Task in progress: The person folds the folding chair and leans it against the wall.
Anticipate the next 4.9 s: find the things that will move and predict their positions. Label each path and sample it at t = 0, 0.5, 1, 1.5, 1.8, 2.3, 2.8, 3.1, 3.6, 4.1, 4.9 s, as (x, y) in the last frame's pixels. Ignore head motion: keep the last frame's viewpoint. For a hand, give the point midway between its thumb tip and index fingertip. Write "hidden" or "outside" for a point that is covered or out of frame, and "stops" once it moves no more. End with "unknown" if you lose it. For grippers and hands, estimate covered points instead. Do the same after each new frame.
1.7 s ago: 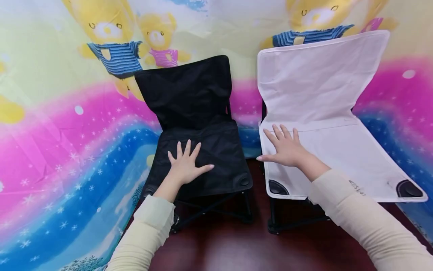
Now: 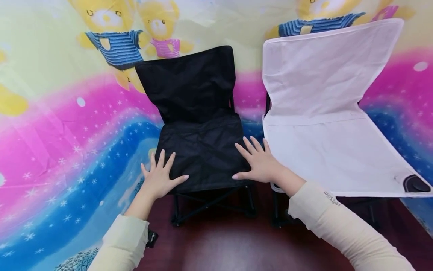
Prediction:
right hand: (237, 159) (230, 167) unknown

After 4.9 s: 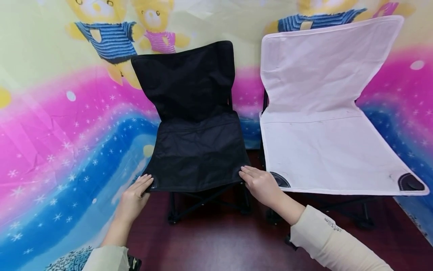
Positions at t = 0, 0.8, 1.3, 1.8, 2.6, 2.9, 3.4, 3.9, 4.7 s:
left hand: (152, 185) (154, 181) (156, 177) (158, 174) (159, 172) (160, 171) (162, 168) (164, 166) (166, 163)
right hand: (243, 175) (242, 172) (240, 169) (239, 167) (238, 165) (236, 164) (234, 161) (233, 160) (232, 158)

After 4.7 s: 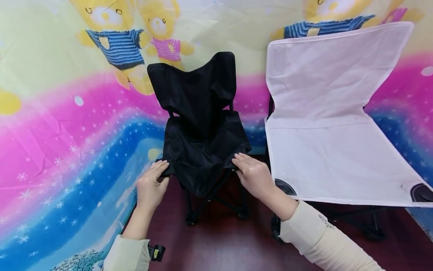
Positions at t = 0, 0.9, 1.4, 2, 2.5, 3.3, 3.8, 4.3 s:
left hand: (170, 168) (171, 164) (173, 161) (176, 158) (178, 157) (180, 152) (181, 149) (181, 147)
right hand: (236, 164) (232, 160) (229, 159) (227, 156) (226, 154) (222, 149) (219, 147) (217, 145)

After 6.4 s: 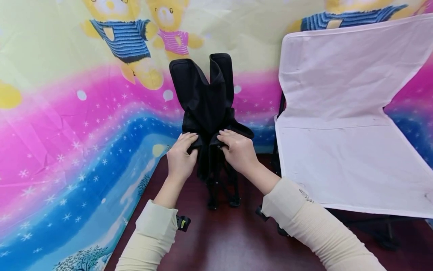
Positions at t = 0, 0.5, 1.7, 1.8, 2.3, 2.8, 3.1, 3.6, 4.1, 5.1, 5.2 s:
left hand: (198, 139) (201, 140) (206, 139) (206, 139) (207, 140) (206, 141) (204, 142) (199, 141) (190, 151) (206, 181) (208, 182)
right hand: (220, 139) (218, 139) (218, 139) (219, 139) (219, 140) (220, 140) (221, 139) (226, 139) (233, 152) (239, 176) (239, 176)

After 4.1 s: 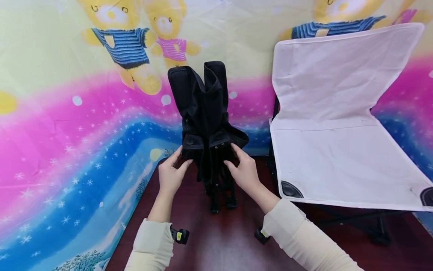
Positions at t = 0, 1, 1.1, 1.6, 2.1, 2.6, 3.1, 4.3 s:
left hand: (189, 152) (204, 181) (206, 182) (209, 185) stops
right hand: (230, 152) (236, 176) (236, 176) (236, 180) (235, 184) (234, 183) (233, 181) (234, 179)

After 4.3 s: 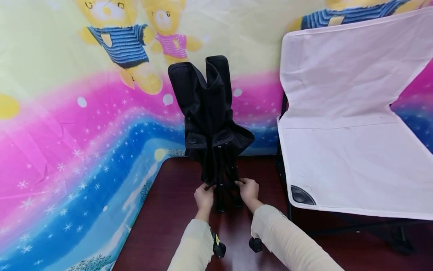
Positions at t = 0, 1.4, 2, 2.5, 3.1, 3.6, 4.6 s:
black folding chair: (212, 133) (209, 126) (210, 124) stops
left hand: (217, 186) (215, 176) (215, 173) unknown
right hand: (239, 181) (236, 174) (234, 172) stops

